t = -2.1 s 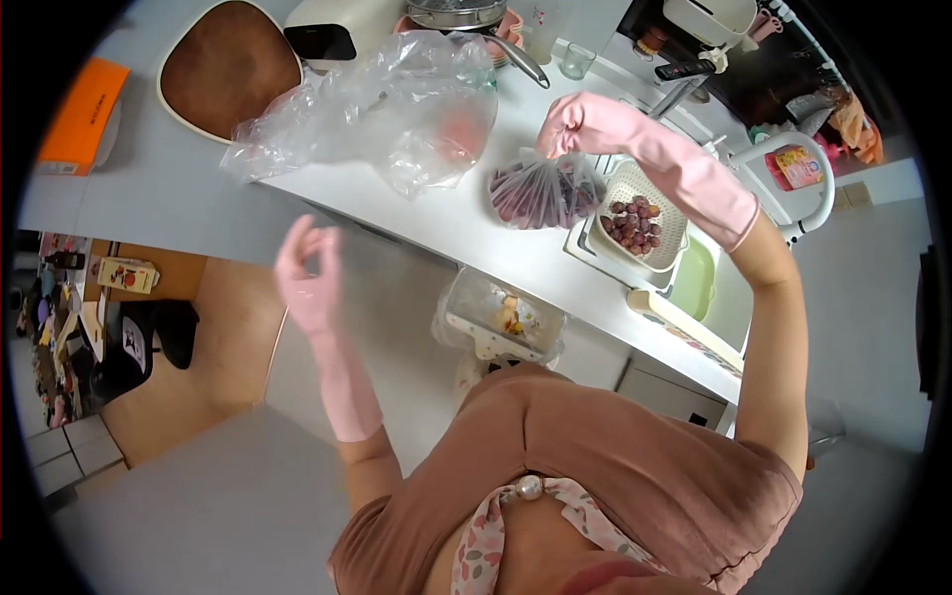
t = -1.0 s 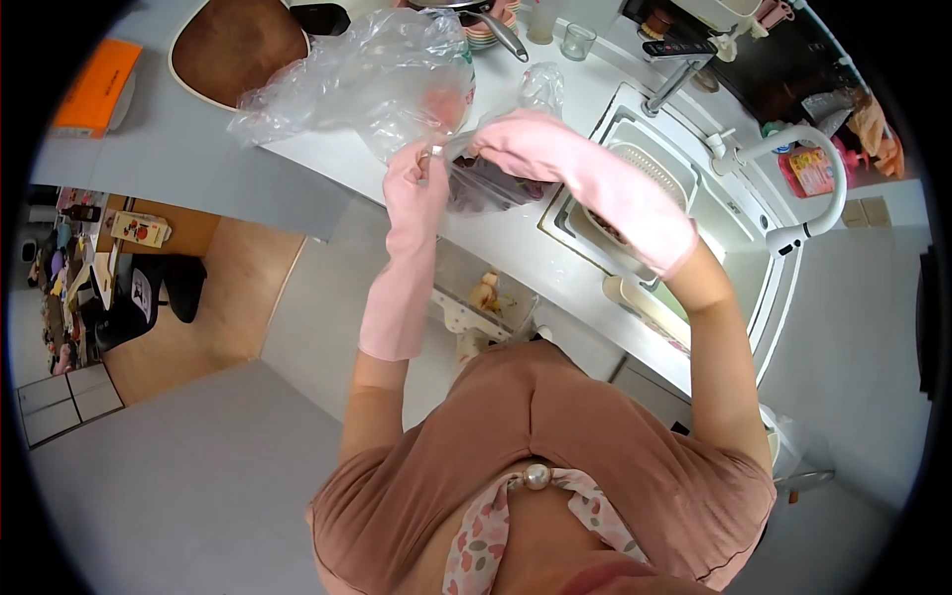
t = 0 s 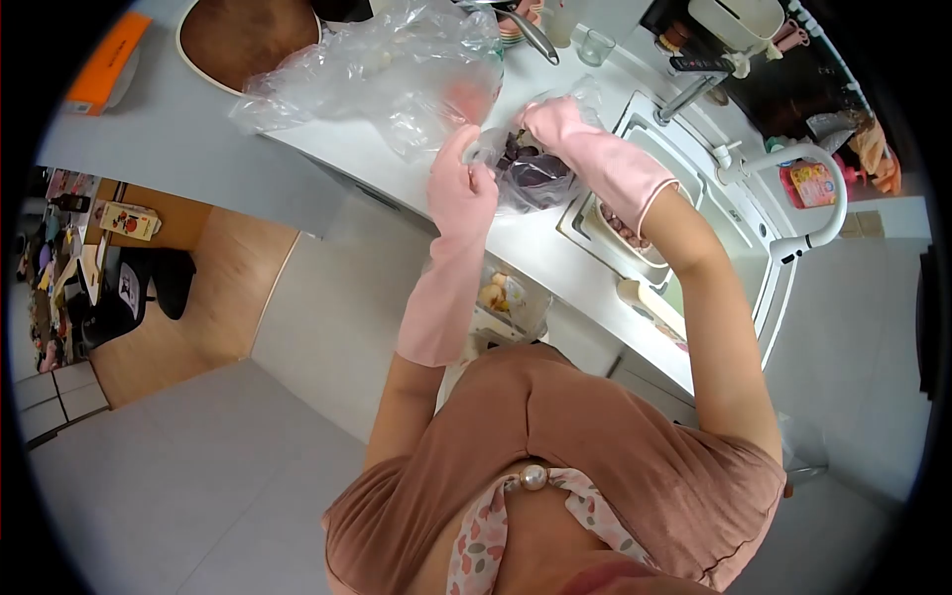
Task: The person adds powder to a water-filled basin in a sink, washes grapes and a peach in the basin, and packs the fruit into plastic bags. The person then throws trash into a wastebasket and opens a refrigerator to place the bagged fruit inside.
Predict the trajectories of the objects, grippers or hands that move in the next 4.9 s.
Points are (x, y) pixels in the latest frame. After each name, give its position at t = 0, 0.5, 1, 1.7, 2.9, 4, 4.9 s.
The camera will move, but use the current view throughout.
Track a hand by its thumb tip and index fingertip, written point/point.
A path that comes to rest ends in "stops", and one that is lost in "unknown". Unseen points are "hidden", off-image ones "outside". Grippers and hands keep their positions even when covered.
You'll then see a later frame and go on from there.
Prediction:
clear plastic grape bag with red print: (535, 164) (531, 160) (540, 163) (567, 167) (563, 155) (542, 173) (554, 166)
smaller bunch of dark grapes: (531, 164) (527, 157) (565, 155) (753, 269) hidden (692, 274) (692, 274)
larger bunch of dark grapes: (541, 184) (541, 184) (541, 184) (541, 184) (592, 196) (558, 179) (563, 144)
left hand: (476, 166)/(472, 132) (472, 162)/(466, 131) (481, 180)/(473, 144) (488, 184)/(473, 152) (521, 205)/(505, 172) (497, 200)/(466, 163) (495, 178)/(486, 155)
right hand: (539, 127)/(528, 126) (535, 138)/(530, 131) (601, 125)/(596, 117) (770, 263)/(769, 257) (581, 177)/(571, 173) (579, 151)/(568, 148) (632, 124)/(594, 109)

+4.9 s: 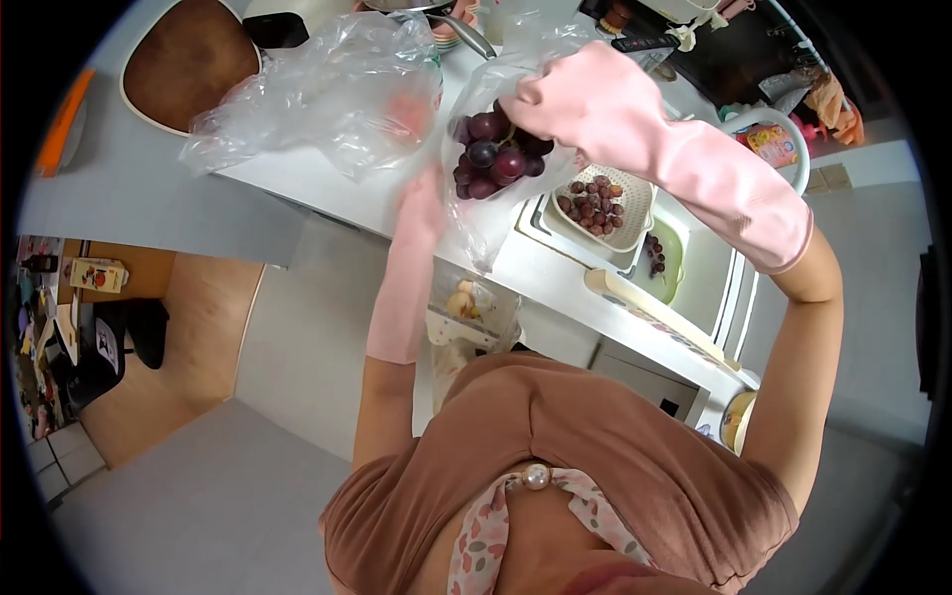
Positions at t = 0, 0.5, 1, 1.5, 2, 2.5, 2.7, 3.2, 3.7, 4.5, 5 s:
clear plastic grape bag with red print: (498, 171) (564, 146) (576, 136) (597, 137) (645, 143) (532, 172) (533, 183) (540, 209) (574, 205) (544, 211) (488, 217)
larger bunch of dark grapes: (498, 152) (569, 105) (635, 180) (752, 314) (775, 326) (766, 296) (702, 266) (657, 262) (643, 260) (656, 266) (656, 266)
left hand: (446, 187)/(434, 165) (506, 177)/(483, 144) (509, 155)/(528, 151) (514, 171)/(521, 170) (568, 155)/(570, 158) (444, 170)/(459, 171) (456, 190)/(468, 190) (508, 214)/(490, 213) (549, 209)/(535, 200) (490, 207)/(485, 209) (439, 220)/(450, 222)
right hand: (575, 115)/(533, 105) (614, 43)/(619, 44) (700, 124)/(670, 94) (794, 229)/(788, 229) (808, 286)/(807, 295) (791, 284)/(787, 271) (721, 259)/(722, 260) (660, 272)/(671, 258) (634, 267)/(644, 238) (684, 246)/(686, 250) (523, 217)/(505, 213)

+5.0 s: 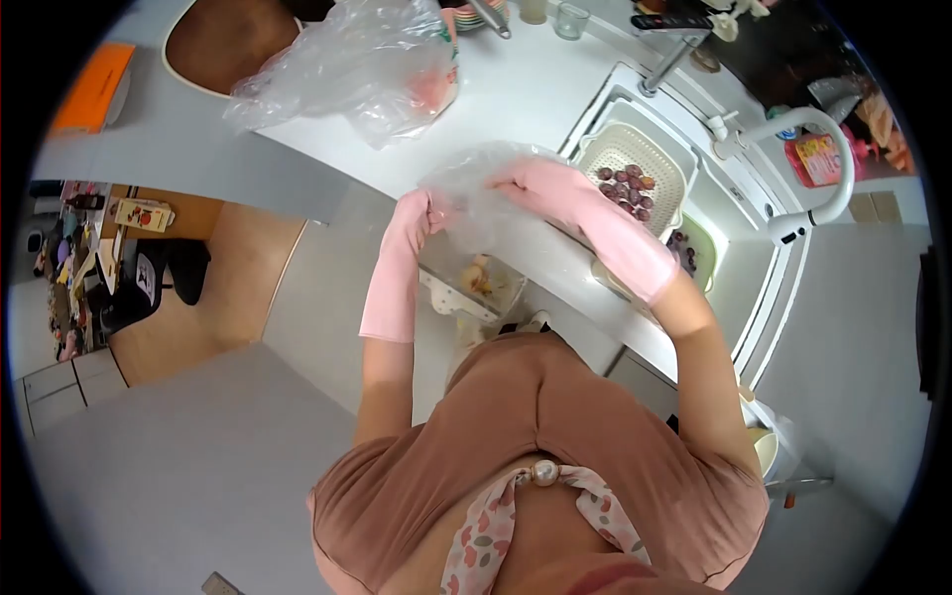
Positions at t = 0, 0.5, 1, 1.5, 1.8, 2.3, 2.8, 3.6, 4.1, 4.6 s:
clear plastic grape bag with red print: (488, 190) (469, 174) (471, 181) (459, 179) (472, 176) (515, 223) (501, 222) (479, 196) (478, 217) (498, 244)
single loose grape: hidden hidden (465, 204) (462, 206) (464, 203) (468, 197) (447, 198) (493, 187) (491, 201) (516, 224)
left hand: (443, 190)/(455, 192) (423, 206)/(427, 207) (422, 201)/(428, 194) (462, 215)/(451, 185) (433, 196)/(447, 170) (448, 204)/(456, 188) (443, 205)/(458, 190) (435, 200)/(457, 199) (443, 202)/(450, 207) (460, 224)/(475, 233)
right hand: (517, 191)/(503, 187) (449, 213)/(440, 199) (464, 215)/(449, 206) (437, 227)/(429, 178) (473, 205)/(464, 174) (510, 171)/(492, 169) (508, 194)/(487, 155) (465, 216)/(456, 181) (464, 227)/(459, 192) (483, 240)/(480, 216)

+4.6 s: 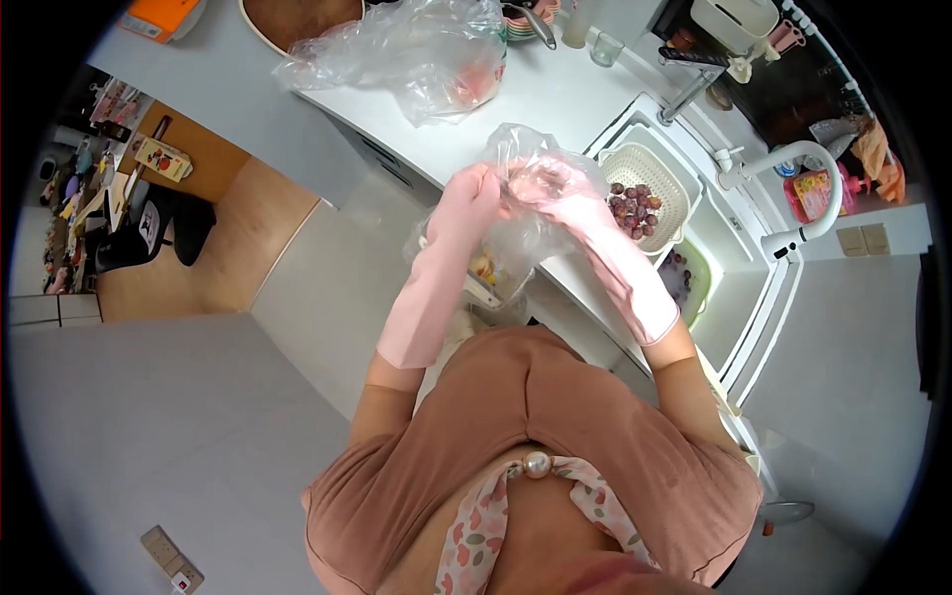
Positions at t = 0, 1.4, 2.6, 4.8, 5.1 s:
clear plastic grape bag with red print: (528, 201) (395, 237) (584, 144) (441, 141) (365, 149)
single loose grape: (547, 184) (532, 223) hidden hidden hidden
crumpled clear plastic bag: (330, 59) (330, 59) (330, 59) (261, 84) (352, 136)
left hand: (498, 176)/(508, 190) (314, 234)/(334, 235) (387, 131)/(407, 152) (268, 69)/(263, 64) (367, 137)/(373, 128)
right hand: (517, 192)/(515, 175) (547, 236)/(514, 213) (647, 134)/(637, 136) (449, 150)/(459, 139) (378, 163)/(378, 160)

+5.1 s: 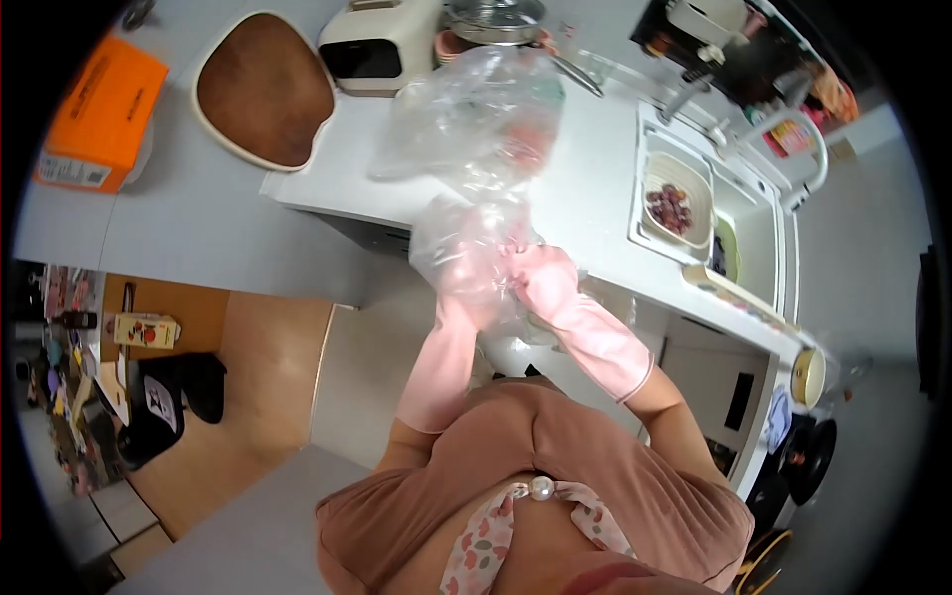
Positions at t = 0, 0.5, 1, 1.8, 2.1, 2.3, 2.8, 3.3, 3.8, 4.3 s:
clear plastic grape bag with red print: (498, 260) (541, 329) (429, 404) (186, 458) (184, 422) (208, 398) (283, 329) (434, 192) (420, 176) hidden
crumpled clear plastic bag: (454, 245) (505, 333) (417, 439) (173, 470) (167, 428) (191, 405) (245, 307) hidden hidden hidden
large clear bag with green and red logo: (483, 119) (483, 119) (483, 119) (483, 119) (483, 119) (483, 119) (488, 115) (524, 132) (522, 145) (509, 145)
left hand: (503, 248)/(485, 232) (527, 322)/(517, 298) (422, 408)/(415, 396) (177, 456)/(176, 431) (180, 409)/(181, 393) (206, 382)/(212, 368) (288, 284)/(295, 270) (456, 162)/(451, 158) (455, 144)/(455, 125) (476, 132)/(471, 131)
right hand: (523, 271)/(521, 268) (624, 366)/(627, 297) (417, 401)/(405, 385) (185, 449)/(183, 440) (189, 389)/(183, 397) (198, 399)/(200, 387) (362, 193)/(374, 190) (512, 189)/(522, 185) (518, 140)/(522, 128) (466, 176)/(490, 182)

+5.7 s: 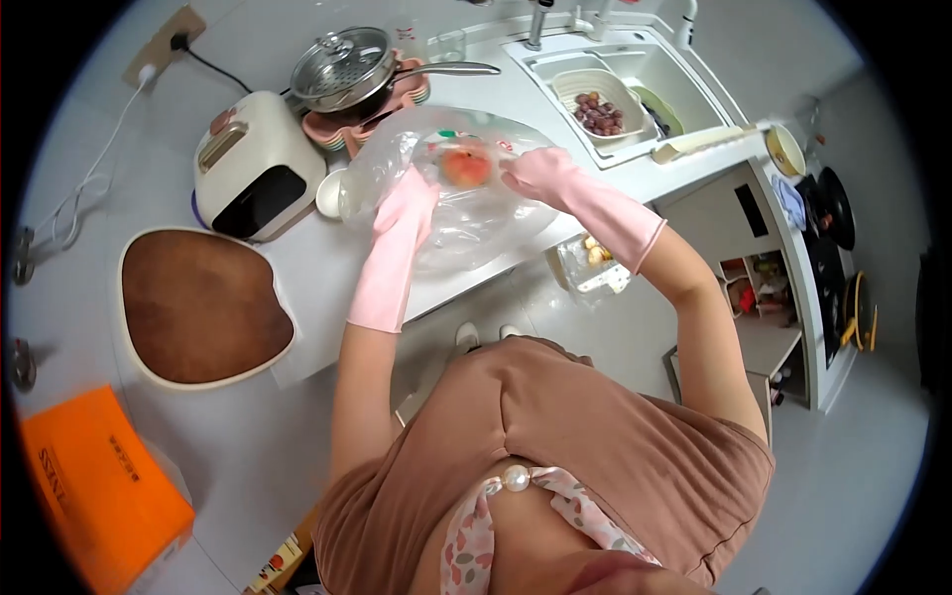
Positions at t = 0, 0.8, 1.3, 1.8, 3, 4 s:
clear plastic grape bag with red print: hidden (431, 287) (417, 319) hidden hidden hidden
large clear bag with green and red logo: (454, 181) (448, 184) (448, 179) (450, 178) (459, 181) (455, 205)
peach: (467, 164) (467, 164) (470, 160) (473, 161) (555, 129) (484, 196)
left hand: (433, 186)/(408, 168) (435, 225)/(400, 186) (412, 262)/(382, 227) (452, 212)/(441, 170) (421, 190)/(412, 168) (441, 239)/(431, 214)
right hand: (512, 181)/(513, 168) (454, 139)/(443, 136) (468, 186)/(460, 132) (459, 188)/(461, 134) (584, 110)/(516, 123) (474, 222)/(487, 170)

